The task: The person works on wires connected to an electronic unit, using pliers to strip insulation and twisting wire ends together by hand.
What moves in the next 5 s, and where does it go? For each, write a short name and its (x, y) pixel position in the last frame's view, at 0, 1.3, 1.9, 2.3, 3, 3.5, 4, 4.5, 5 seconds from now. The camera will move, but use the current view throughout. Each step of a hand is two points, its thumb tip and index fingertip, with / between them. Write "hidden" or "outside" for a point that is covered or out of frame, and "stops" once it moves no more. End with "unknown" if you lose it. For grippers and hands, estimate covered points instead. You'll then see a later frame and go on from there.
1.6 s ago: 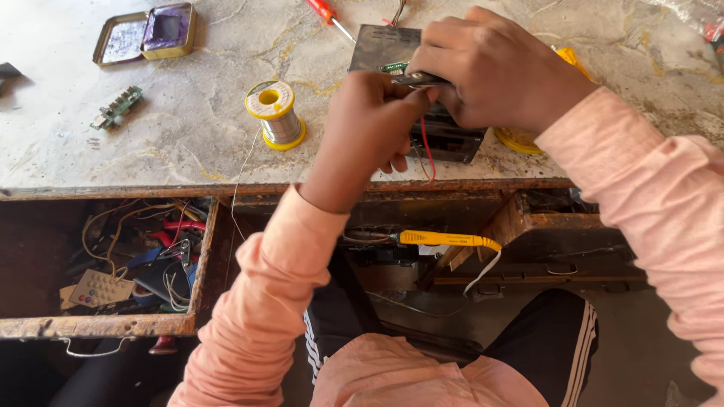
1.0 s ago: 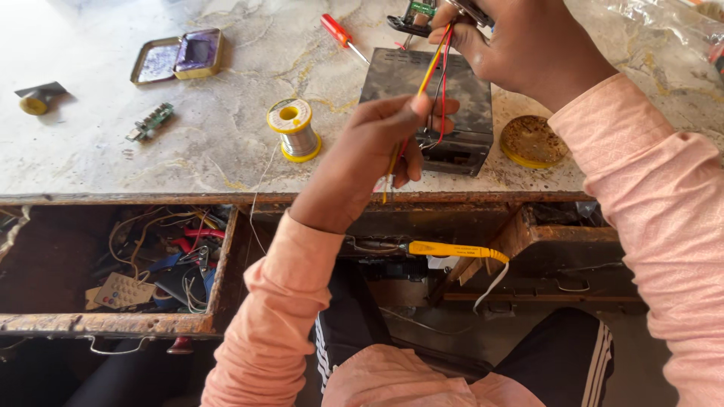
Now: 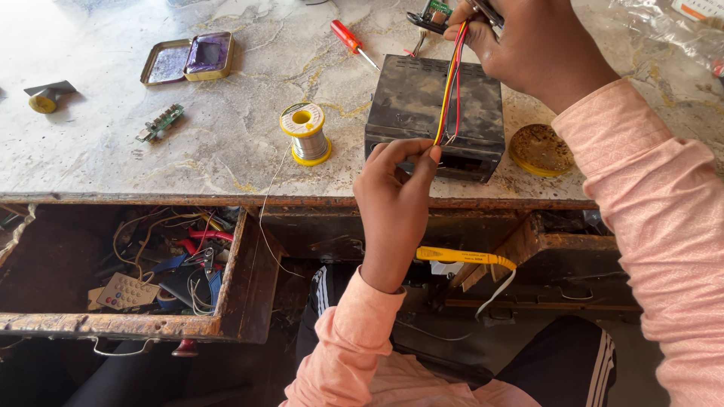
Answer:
blue-handled wire stripper pliers: (488, 11) (437, 237) (434, 239) (430, 271) (625, 377) (584, 369) (608, 74) (562, 44) (512, 104)
circuit board module with black faceplate and coloured wires: (433, 17) (463, 112) (464, 111) (461, 110) (461, 110) (471, 115) (493, 100) (472, 131) (473, 127)
left hand: (435, 151)/(430, 144) (408, 225)/(398, 187) (411, 228)/(399, 184) (257, 139)/(246, 127) (379, 204)/(413, 187) (422, 216)/(442, 206) (481, 88)/(486, 82) (485, 95)/(491, 86) (469, 81)/(483, 76)
right hand: (467, 36)/(467, 27) (453, 256)/(418, 226) (447, 256)/(425, 231) (434, 300)/(421, 283) (594, 396)/(593, 369) (568, 384)/(560, 360) (552, 96)/(560, 86) (502, 65)/(512, 68) (523, 124)/(500, 87)

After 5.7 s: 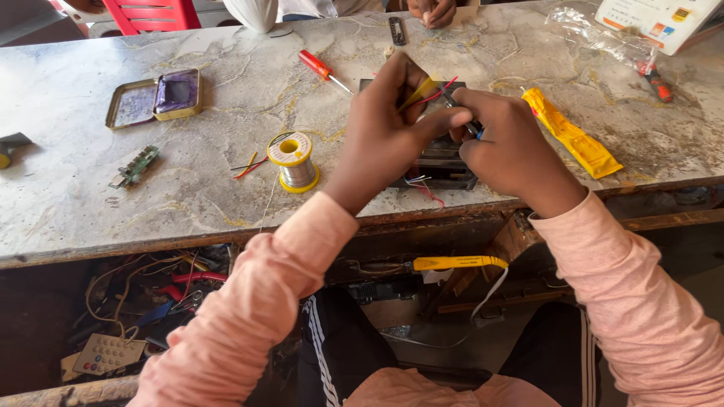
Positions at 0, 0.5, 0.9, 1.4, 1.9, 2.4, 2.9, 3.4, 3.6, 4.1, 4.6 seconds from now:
blue-handled wire stripper pliers: (464, 119) (460, 109) (467, 88) (472, 97) (470, 96) (476, 97) (479, 101) (478, 114) (476, 126) (487, 103) (486, 110)
circuit board module with black faceplate and coloured wires: (436, 145) (429, 135) (430, 132) (428, 125) (423, 126) (418, 128) (419, 141) hidden hidden hidden (443, 138)
left hand: (457, 107)/(416, 98) (440, 86)/(396, 101) (449, 56)/(435, 66) (454, 67)/(429, 84) (462, 78)/(408, 100) (432, 66)/(440, 61) (448, 88)/(454, 67) (469, 117)/(435, 106) (457, 104)/(411, 113) (445, 78)/(438, 76) (458, 99)/(461, 89)
right hand: (468, 137)/(459, 121) (466, 124)/(469, 97) (465, 118)/(466, 108) (475, 128)/(472, 117) (469, 126)/(459, 113) (480, 128)/(469, 106) (484, 119)/(473, 98) (479, 142)/(469, 121) (476, 143)/(472, 133) (488, 135)/(486, 120) (490, 139)/(484, 116)

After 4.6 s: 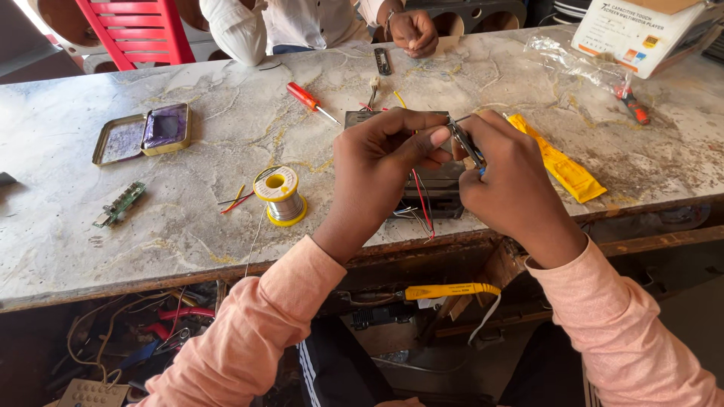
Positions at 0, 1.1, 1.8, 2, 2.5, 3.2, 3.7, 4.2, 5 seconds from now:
blue-handled wire stripper pliers: (466, 145) (528, 132) (587, 159) (601, 166) stops
circuit board module with black faceplate and coloured wires: (429, 165) hidden (373, 151) (377, 151) (349, 241) (387, 326) (423, 333) (425, 351) (417, 351)
left hand: (438, 134)/(441, 123) (414, 130)/(394, 144) (374, 189)/(385, 184) (385, 196)/(391, 193) (447, 294)/(445, 275) (369, 282)/(314, 254) (432, 378)/(392, 336) (413, 363)/(412, 331) (400, 332)/(399, 327)
right hand: (473, 169)/(465, 147) (525, 149)/(518, 140) (546, 172)/(543, 168) (450, 196)/(451, 186) (439, 221)/(416, 236) (397, 373)/(398, 301) (424, 349)/(438, 304) (458, 357)/(457, 327) (445, 352)/(440, 339)

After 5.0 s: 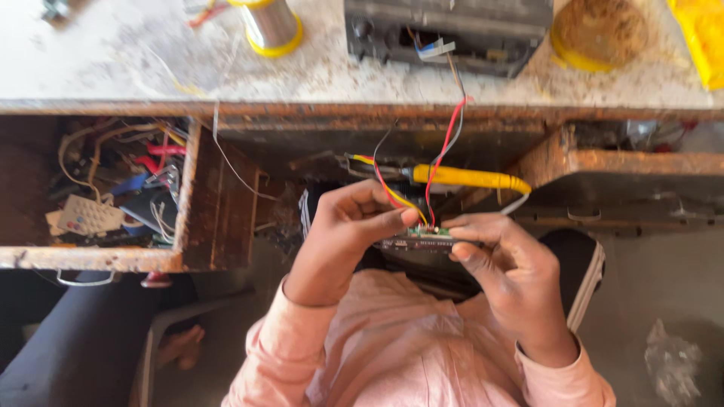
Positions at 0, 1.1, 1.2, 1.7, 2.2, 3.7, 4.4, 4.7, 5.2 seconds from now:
circuit board module with black faceplate and coloured wires: (422, 240) (391, 170) (393, 174) (387, 172) hidden hidden hidden hidden hidden
left hand: (406, 215)/(406, 210) (389, 96)/(397, 80) (389, 94)/(395, 80) (392, 95)/(398, 79) (403, 74)/(400, 61) (441, 70)/(428, 40) (453, 60)/(448, 47) (448, 56)/(448, 44) (454, 56)/(446, 55)
right hand: (457, 247)/(455, 232) (511, 176)/(519, 163) (541, 141)/(548, 133) (432, 69)/(438, 40) (424, 64)/(419, 53) (454, 59)/outside (472, 27)/outside (465, 16)/outside (517, 18)/(527, 7)

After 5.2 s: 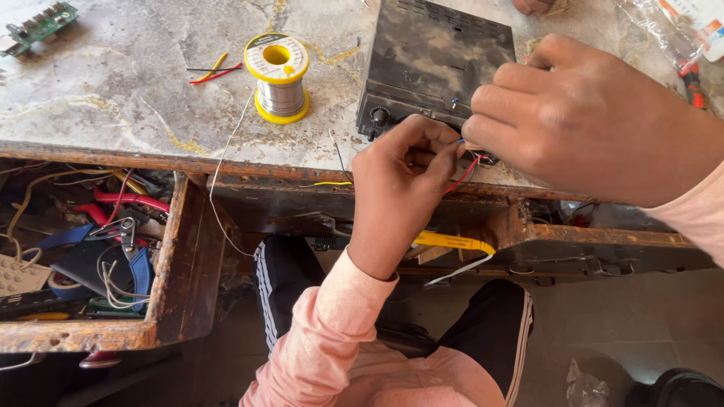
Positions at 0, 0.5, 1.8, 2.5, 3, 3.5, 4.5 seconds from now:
left hand: (456, 147)/(450, 145) (451, 152)/(449, 129) (445, 137)/(439, 120) (448, 138)/(434, 118) (449, 136)/(429, 120) (446, 139)/(427, 127) (449, 139)/(415, 117)
right hand: (504, 128)/(512, 122) (492, 142)/(491, 121) (459, 157)/(468, 150) (481, 134)/(466, 111) (472, 140)/(472, 119) (495, 134)/(482, 119) (480, 138)/(482, 126)

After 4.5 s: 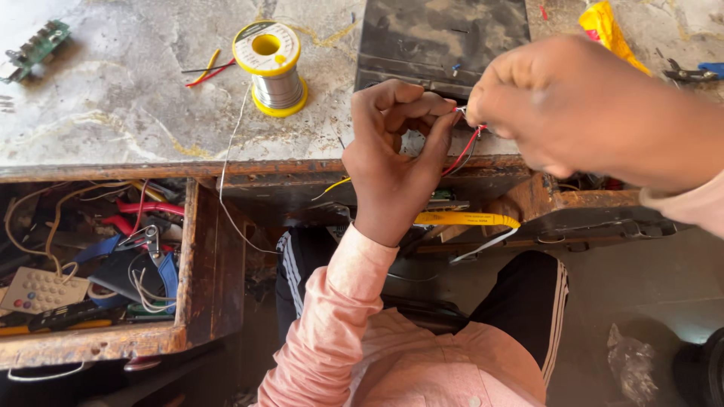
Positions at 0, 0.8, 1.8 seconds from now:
right hand: (488, 109)/(489, 95) (478, 86)/(489, 76) (513, 97)/(505, 70)

